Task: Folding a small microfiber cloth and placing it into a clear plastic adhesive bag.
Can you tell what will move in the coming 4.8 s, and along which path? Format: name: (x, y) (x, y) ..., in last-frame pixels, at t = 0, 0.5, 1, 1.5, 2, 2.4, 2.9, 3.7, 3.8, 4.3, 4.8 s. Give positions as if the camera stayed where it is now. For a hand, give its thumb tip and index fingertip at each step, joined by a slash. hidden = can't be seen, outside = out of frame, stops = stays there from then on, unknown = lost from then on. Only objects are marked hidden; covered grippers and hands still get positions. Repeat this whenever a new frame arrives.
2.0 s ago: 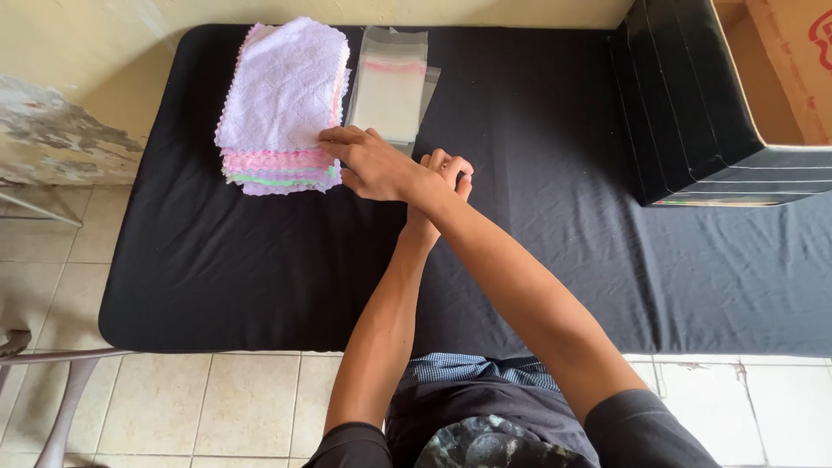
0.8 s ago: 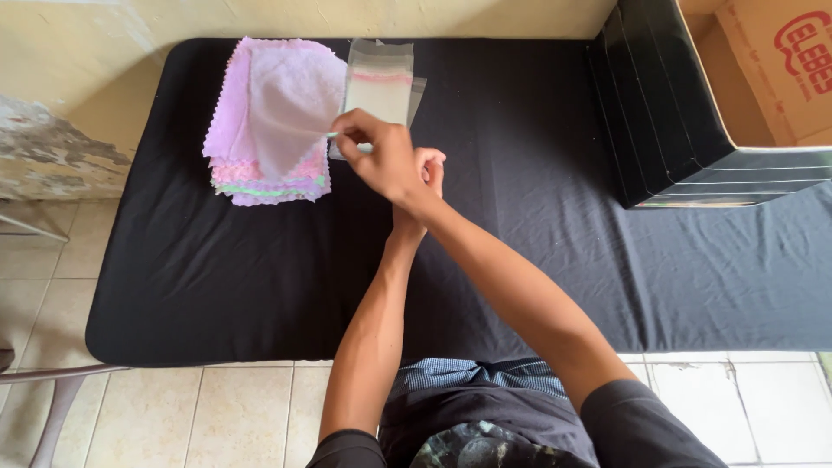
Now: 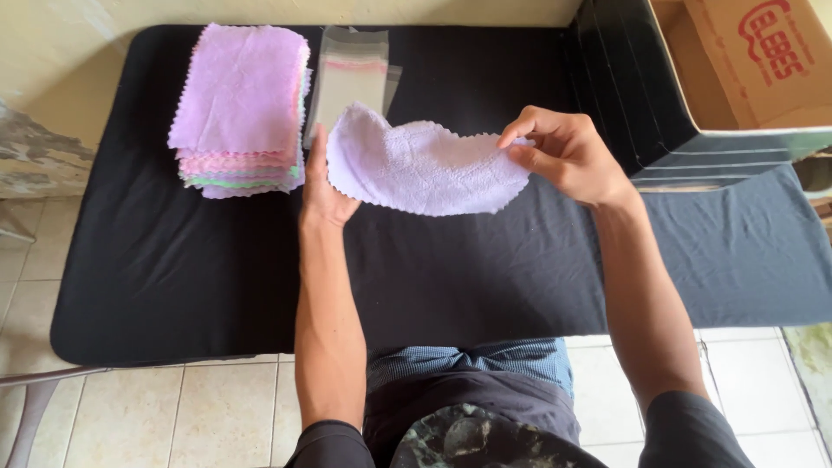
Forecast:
lavender and mint two-sided microfiber cloth: (426, 169) (470, 225) (461, 238) (469, 173) (466, 178) stops
left hand: (311, 123)/(359, 117) (402, 206)/(405, 205) (388, 200)/(397, 193) (401, 133)/(410, 118) (455, 185)/(450, 146) (451, 187)/(445, 142) (456, 177)/(442, 144) (495, 164)/(474, 128) (520, 168)/(503, 137) (472, 169)/(444, 139) (437, 175)/(409, 140)
right hand: (507, 152)/(499, 146) (570, 210)/(563, 219) (536, 193)/(530, 180) (535, 125)/(528, 117) (439, 158)/(437, 134) (444, 165)/(446, 141) (483, 172)/(487, 142) (495, 177)/(506, 141) stops

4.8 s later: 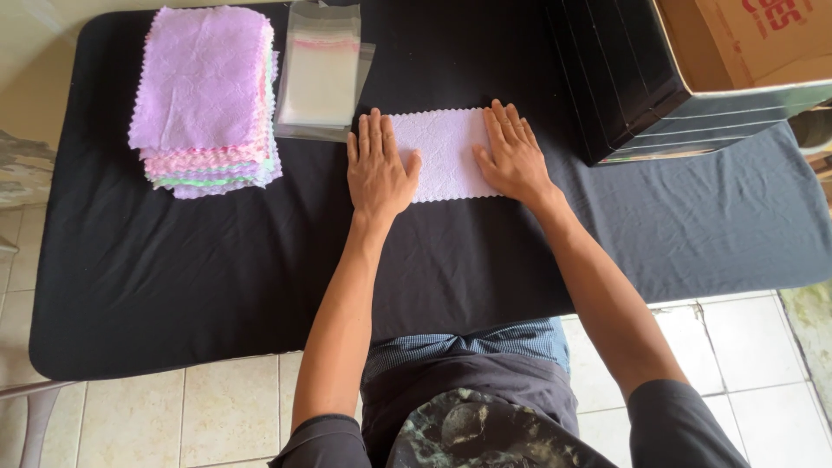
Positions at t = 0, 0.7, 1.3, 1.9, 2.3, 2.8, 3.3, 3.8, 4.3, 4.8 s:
lavender and mint two-sided microfiber cloth: (445, 155) (445, 155) (445, 155) (450, 157) (446, 135) (440, 166) stops
left hand: (416, 155)/(385, 120) (416, 154)/(384, 118) (425, 157)/(413, 127) (383, 133)/(387, 121) (372, 105)/(372, 102) (366, 203)/(381, 206) (410, 156)/(414, 139) (422, 175)/(416, 130) (430, 165)/(414, 129) (435, 158)/(416, 130)
right hand: (475, 151)/(487, 112) (455, 150)/(462, 112) (478, 149)/(488, 112) (492, 128)/(498, 120) (506, 85)/(507, 82) (518, 198)/(505, 191) (474, 175)/(461, 148) (403, 165)/(407, 134) (449, 164)/(449, 132) (476, 163)/(479, 126)

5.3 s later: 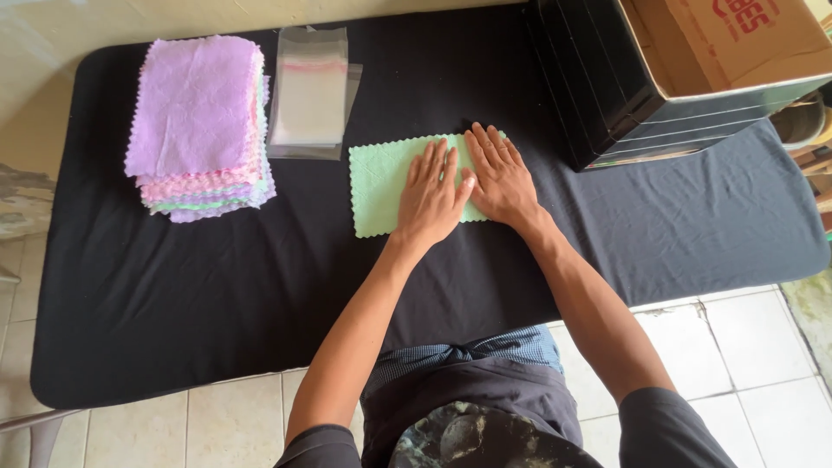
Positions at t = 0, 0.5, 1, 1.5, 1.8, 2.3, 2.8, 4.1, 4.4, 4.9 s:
lavender and mint two-sided microfiber cloth: (433, 182) (433, 182) (433, 182) (433, 182) (433, 182) (433, 182) (433, 182) (419, 183) (415, 181) (410, 181)
left hand: (471, 181)/(453, 152) (410, 179)/(381, 146) (408, 177)/(379, 145) (408, 178)/(381, 144) (408, 177)/(380, 145) (407, 179)/(379, 146) (407, 179)/(380, 146) (430, 150)/(420, 123) (419, 154)/(414, 129) (412, 155)/(408, 132)
right hand: (465, 173)/(468, 136) (464, 173)/(468, 136) (459, 173)/(466, 136) (400, 192)/(407, 155) (436, 185)/(446, 146) (470, 176)/(481, 139) (497, 176)/(507, 158) (452, 209)/(447, 208) (441, 215)/(438, 212) (431, 219)/(435, 220)

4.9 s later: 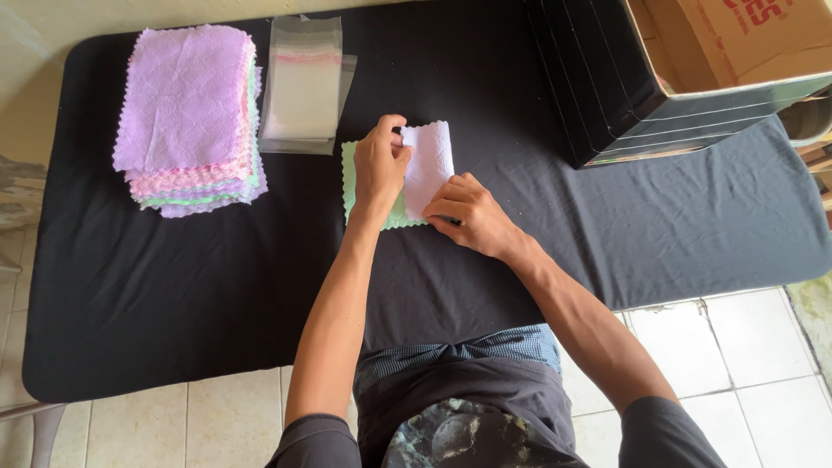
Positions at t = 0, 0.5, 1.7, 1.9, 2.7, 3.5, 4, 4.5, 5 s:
left hand: (407, 150)/(403, 126) (432, 167)/(436, 146) (491, 247)/(460, 202) (491, 248)/(460, 202) (435, 127)/(434, 136) (452, 134)/(443, 151) (424, 124)/(428, 115) (376, 141)/(365, 126) (377, 141)/(375, 113)
right hand: (424, 217)/(428, 218) (440, 199)/(440, 206) (427, 165)/(399, 149) (424, 154)/(398, 138) (427, 196)/(408, 171) (430, 256)/(401, 220) (397, 239)/(382, 213) (350, 233)/(357, 221) (344, 226)/(364, 211)

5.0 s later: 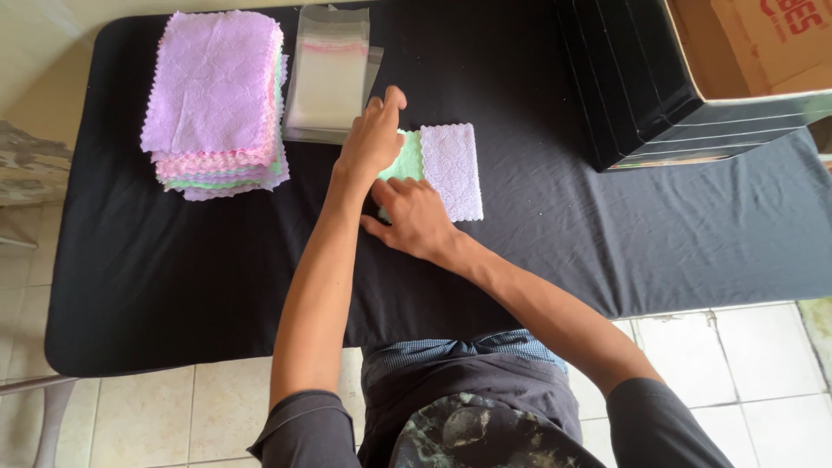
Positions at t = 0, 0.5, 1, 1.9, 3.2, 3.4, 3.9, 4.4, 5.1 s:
lavender and mint two-sided microfiber cloth: (428, 175) (448, 173) stops
left hand: (398, 136)/(398, 107) (433, 102)/(447, 107) (446, 138)/(460, 115) (472, 220)/(466, 183) (484, 255)/(480, 206) (462, 204)/(471, 199) (468, 115)/(459, 148) (461, 131)/(461, 148) (452, 129)/(460, 129)
right hand: (363, 219)/(383, 205) (454, 199)/(439, 177) (470, 205)/(460, 195) (487, 180)/(478, 177) (443, 145)/(418, 122) (442, 144)/(420, 114) (431, 214)/(410, 182) (431, 244)/(409, 202) (452, 232)/(428, 197)

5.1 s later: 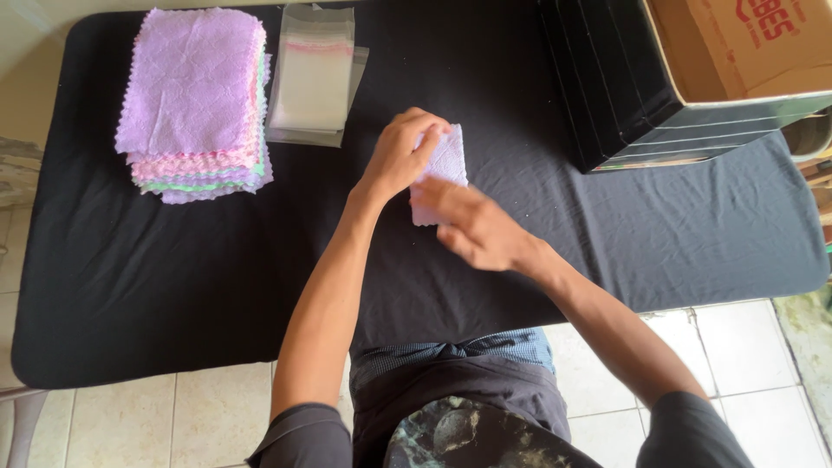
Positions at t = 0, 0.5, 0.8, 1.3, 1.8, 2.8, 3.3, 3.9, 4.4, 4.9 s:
lavender and mint two-sided microfiber cloth: (438, 174) (438, 175) (439, 174) (442, 170) (443, 192) (440, 196) stops
left hand: (440, 130)/(448, 130) (418, 155)/(402, 134) (418, 147)/(406, 117) (431, 152)/(415, 128) (416, 185)/(419, 173) (408, 176)/(422, 170) (430, 196)/(421, 164) (430, 201)/(415, 165) (439, 189)/(424, 149) (467, 213)/(445, 171)
right hand: (440, 234)/(416, 198) (457, 155)/(467, 142) (455, 158)/(461, 144) (457, 152)/(455, 129) (462, 178)/(461, 169) (480, 191)/(462, 194) (415, 206)/(421, 167) (434, 206)/(438, 166) (442, 206)/(443, 166) (445, 212)/(448, 165)

